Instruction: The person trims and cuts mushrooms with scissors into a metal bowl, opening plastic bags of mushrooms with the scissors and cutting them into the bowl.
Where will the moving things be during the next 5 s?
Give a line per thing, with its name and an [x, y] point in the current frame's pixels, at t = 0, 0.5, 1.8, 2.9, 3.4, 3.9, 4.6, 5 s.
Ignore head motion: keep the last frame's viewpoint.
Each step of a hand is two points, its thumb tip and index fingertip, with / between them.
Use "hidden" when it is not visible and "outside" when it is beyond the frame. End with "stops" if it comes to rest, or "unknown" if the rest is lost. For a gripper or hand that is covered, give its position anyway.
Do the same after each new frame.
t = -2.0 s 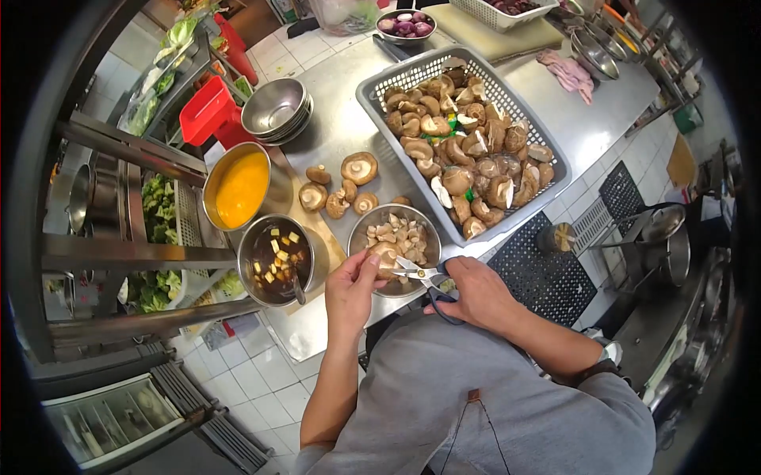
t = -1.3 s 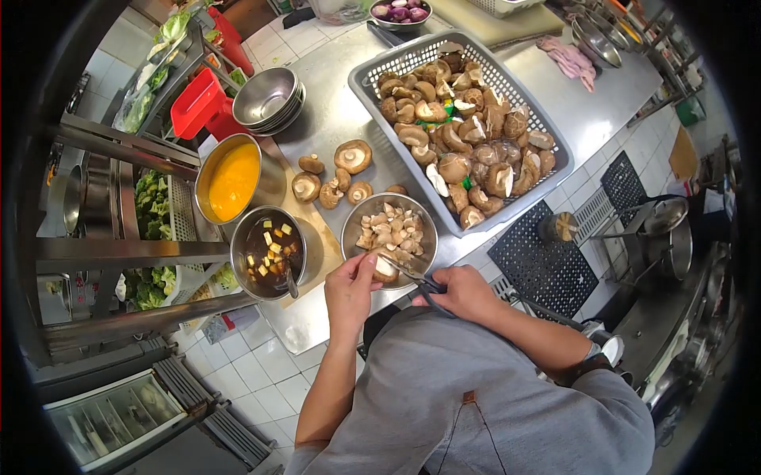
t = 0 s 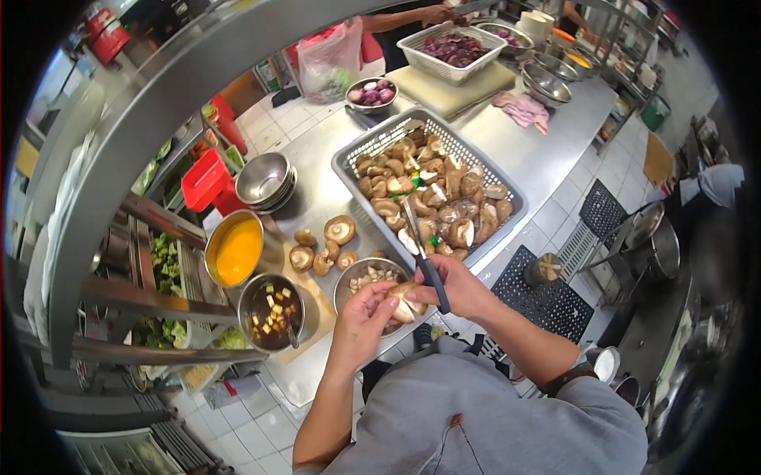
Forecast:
scissors with dark handles: [423, 259] [482, 151] [392, 316] [390, 317] [359, 290] [411, 327] [405, 328] [414, 279]
brown shiitake mushroom: [405, 303] [366, 180] hidden hidden hidden hidden hidden hidden
large shiitake mushroom: [340, 229] [340, 229] [354, 305] [359, 315] [355, 312] [335, 311] [357, 318] [375, 324]
left hand: [392, 298]/[394, 285] [365, 180]/[359, 175] [340, 304]/[354, 299] [344, 309]/[357, 306] [346, 306]/[359, 303] [328, 316]/[320, 304] [352, 322]/[344, 302] [366, 325]/[356, 304]
right hand: [411, 296]/[421, 288] [464, 161]/[466, 172] [409, 350]/[419, 307] [393, 339]/[413, 323] [373, 310]/[383, 293] [409, 351]/[422, 328] [407, 355]/[427, 341] [401, 321]/[405, 301]

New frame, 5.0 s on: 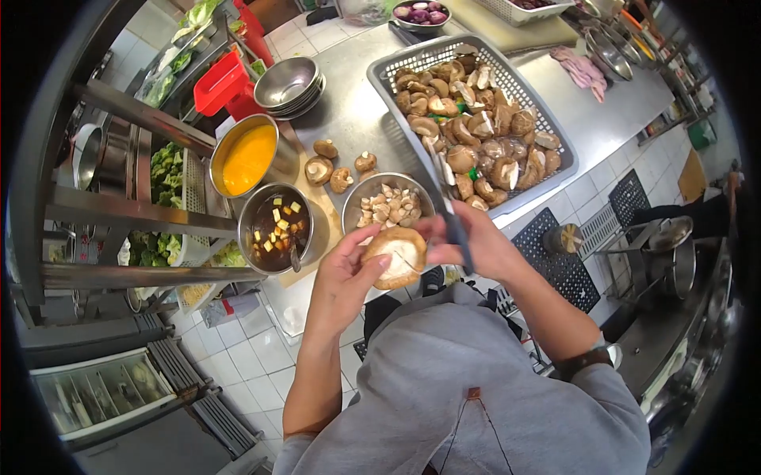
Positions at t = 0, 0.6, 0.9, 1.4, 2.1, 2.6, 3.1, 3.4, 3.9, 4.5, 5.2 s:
scissors with dark handles: [449, 211] [383, 210] [409, 198] [421, 257] [432, 202] [495, 107] [554, 113] [570, 152] [549, 183] [434, 231] [422, 257]
large shiitake mushroom: [395, 256] [369, 288] [355, 226] [377, 221] [392, 228] [397, 155] [478, 95] stops
small shiitake mushroom: [365, 163] [365, 163] [365, 163] [365, 163] [365, 163] [365, 163] [365, 163] [365, 163] [365, 161] [363, 200] [370, 238]
left hand: [385, 256]/[376, 229] [369, 284]/[381, 249] [347, 231]/[341, 217] [367, 229]/[359, 223] [375, 236]/[367, 219] [394, 142]/[396, 132] [431, 212]/[421, 179] [428, 213]/[421, 195] [366, 152]/[356, 134] [385, 209]/[358, 184] [358, 241]/[356, 228]
right hand: [427, 259]/[434, 235] [397, 250]/[401, 234] [407, 239]/[431, 219] [411, 297]/[430, 268] [407, 245]/[419, 220] [469, 128]/[481, 136] [534, 117]/[534, 127] [554, 156]/[550, 161] [532, 196]/[534, 193] [438, 271]/[466, 242] [439, 281]/[453, 256]

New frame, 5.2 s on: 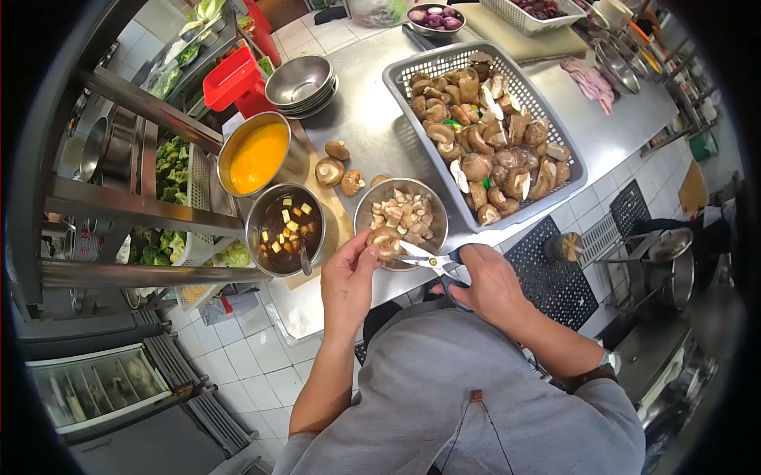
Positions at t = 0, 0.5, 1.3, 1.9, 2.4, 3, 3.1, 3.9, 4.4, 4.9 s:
scissors with dark handles: [436, 264] [422, 263] [513, 171] [518, 201] [432, 246] [421, 264] [423, 273] [434, 271] [474, 195] [545, 114]
brown shiitake mushroom: [380, 180] [380, 180] [381, 166] [381, 157] [380, 221] [384, 249] [382, 248] [392, 240] [437, 235] [472, 116]
left hand: [373, 246]/[370, 233] [380, 246]/[377, 240] [388, 175]/[375, 169] [384, 158]/[376, 163] [366, 221]/[376, 219] [373, 248]/[381, 244] [371, 246]/[379, 243] [381, 241]/[379, 226] [418, 228]/[421, 212] [457, 110]/[461, 113]
right hand: [452, 288]/[467, 264] [427, 290]/[451, 271] [486, 188]/[497, 189] [497, 210]/[507, 207] [433, 282]/[460, 251] [418, 290]/[446, 273] [417, 291]/[441, 284] [429, 298]/[448, 292] [454, 231]/[460, 215] [527, 113]/[519, 124]

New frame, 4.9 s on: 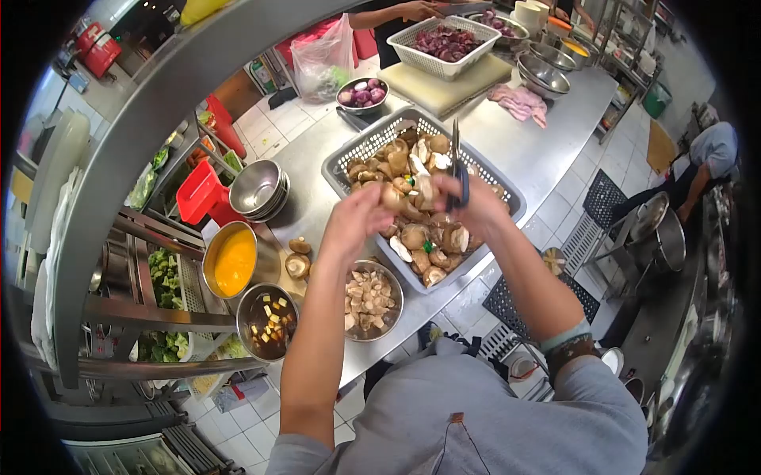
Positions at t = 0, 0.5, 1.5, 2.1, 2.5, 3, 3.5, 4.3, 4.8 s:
scissors with dark handles: [458, 170] [464, 216] [382, 316] [406, 334] [396, 335] [415, 276] [447, 158] [418, 327] [407, 313]
brown shiitake mushroom: [317, 272] [316, 272] [344, 311] [338, 313] [347, 318] [372, 314] [387, 188] hidden hidden
small shiitake mushroom: hidden hidden hidden hidden hidden hidden hidden [366, 267] [347, 292]
left hand: [376, 197]/[385, 194] [324, 267]/[313, 264] [342, 314]/[351, 306] [332, 316]/[336, 307] [340, 323]/[343, 311] [359, 316]/[361, 303] [374, 186]/[378, 184] [385, 266]/[369, 261] [350, 304]/[342, 278]
right hand: [438, 177]/[437, 187] [443, 235]/[446, 236] [397, 340]/[410, 309] [406, 356]/[418, 343] [394, 360]/[416, 347] [400, 321]/[407, 302] [427, 165]/[432, 179] [411, 348]/[421, 343] [408, 344]/[431, 317]

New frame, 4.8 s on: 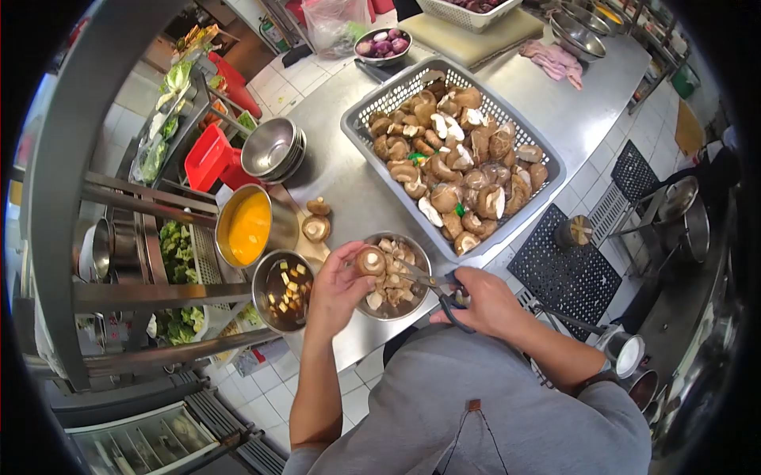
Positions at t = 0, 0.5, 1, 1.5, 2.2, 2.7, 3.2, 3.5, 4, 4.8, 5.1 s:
scissors with dark handles: [436, 285] [411, 301] [443, 302] [482, 300] [450, 283] [420, 289] [413, 303] [424, 312] [428, 311] [466, 309] [440, 238]
small shiitake mushroom: [371, 261] [373, 293] [364, 288] hidden hidden hidden hidden hidden hidden hidden hidden
dark brown shiitake mushroom: [319, 207] [319, 207] [319, 207] [331, 216] [356, 235] [368, 280] [373, 301] [377, 298] [377, 298] [372, 300] [412, 278]
left hand: [374, 275]/[365, 245] [379, 307]/[365, 280] [372, 299]/[356, 275] [336, 179]/[321, 160] [341, 248]/[344, 223] [368, 298]/[350, 272] [373, 314]/[360, 292] [368, 306]/[363, 289] [364, 307]/[361, 285] [359, 306]/[356, 283] [404, 291]/[401, 261]
right hand: [436, 320]/[462, 291] [419, 328]/[440, 300] [441, 318]/[455, 328] [477, 323]/[482, 322] [445, 318]/[470, 293] [437, 313]/[455, 284] [425, 325]/[442, 304] [422, 326]/[439, 333] [431, 344]/[447, 324] [454, 335]/[474, 322] [419, 279]/[434, 268]

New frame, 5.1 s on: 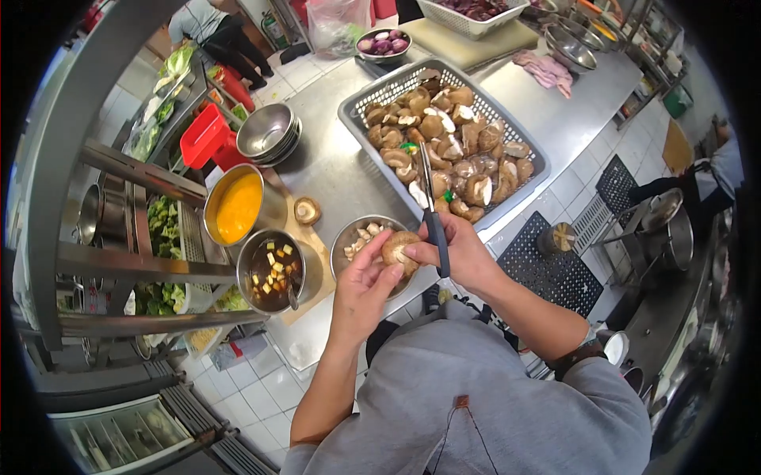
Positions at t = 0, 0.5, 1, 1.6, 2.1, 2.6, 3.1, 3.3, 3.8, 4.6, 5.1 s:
scissors with dark handles: [430, 214] [490, 158] [498, 131] [406, 244] [395, 276] [393, 286] [418, 297] [412, 295] [406, 289] [385, 233] [419, 218]
dark brown shiitake mushroom: [402, 252] [401, 198] hidden hidden hidden hidden hidden hidden hidden hidden hidden
round shiitake mushroom: [307, 210] [307, 210] [308, 210] [348, 210] [360, 261] [363, 276] [345, 270] [358, 273] [352, 272] [369, 274] [369, 275]
left hand: [393, 264]/[391, 236] [405, 198]/[409, 179] [309, 188]/[307, 178] [337, 199]/[345, 202] [345, 260]/[352, 253] [348, 274]/[356, 267] [336, 271]/[339, 261] [347, 274]/[345, 261] [342, 275]/[337, 256] [367, 280]/[357, 260] [366, 271]/[378, 255]
right hand: [409, 253]/[423, 244] [470, 176]/[471, 183] [482, 142]/[474, 151] [424, 278]/[440, 250] [407, 312]/[427, 274] [400, 311]/[422, 287] [418, 322]/[435, 312] [416, 324]/[432, 310] [407, 319]/[427, 308] [378, 272]/[381, 251] [422, 248]/[422, 242]

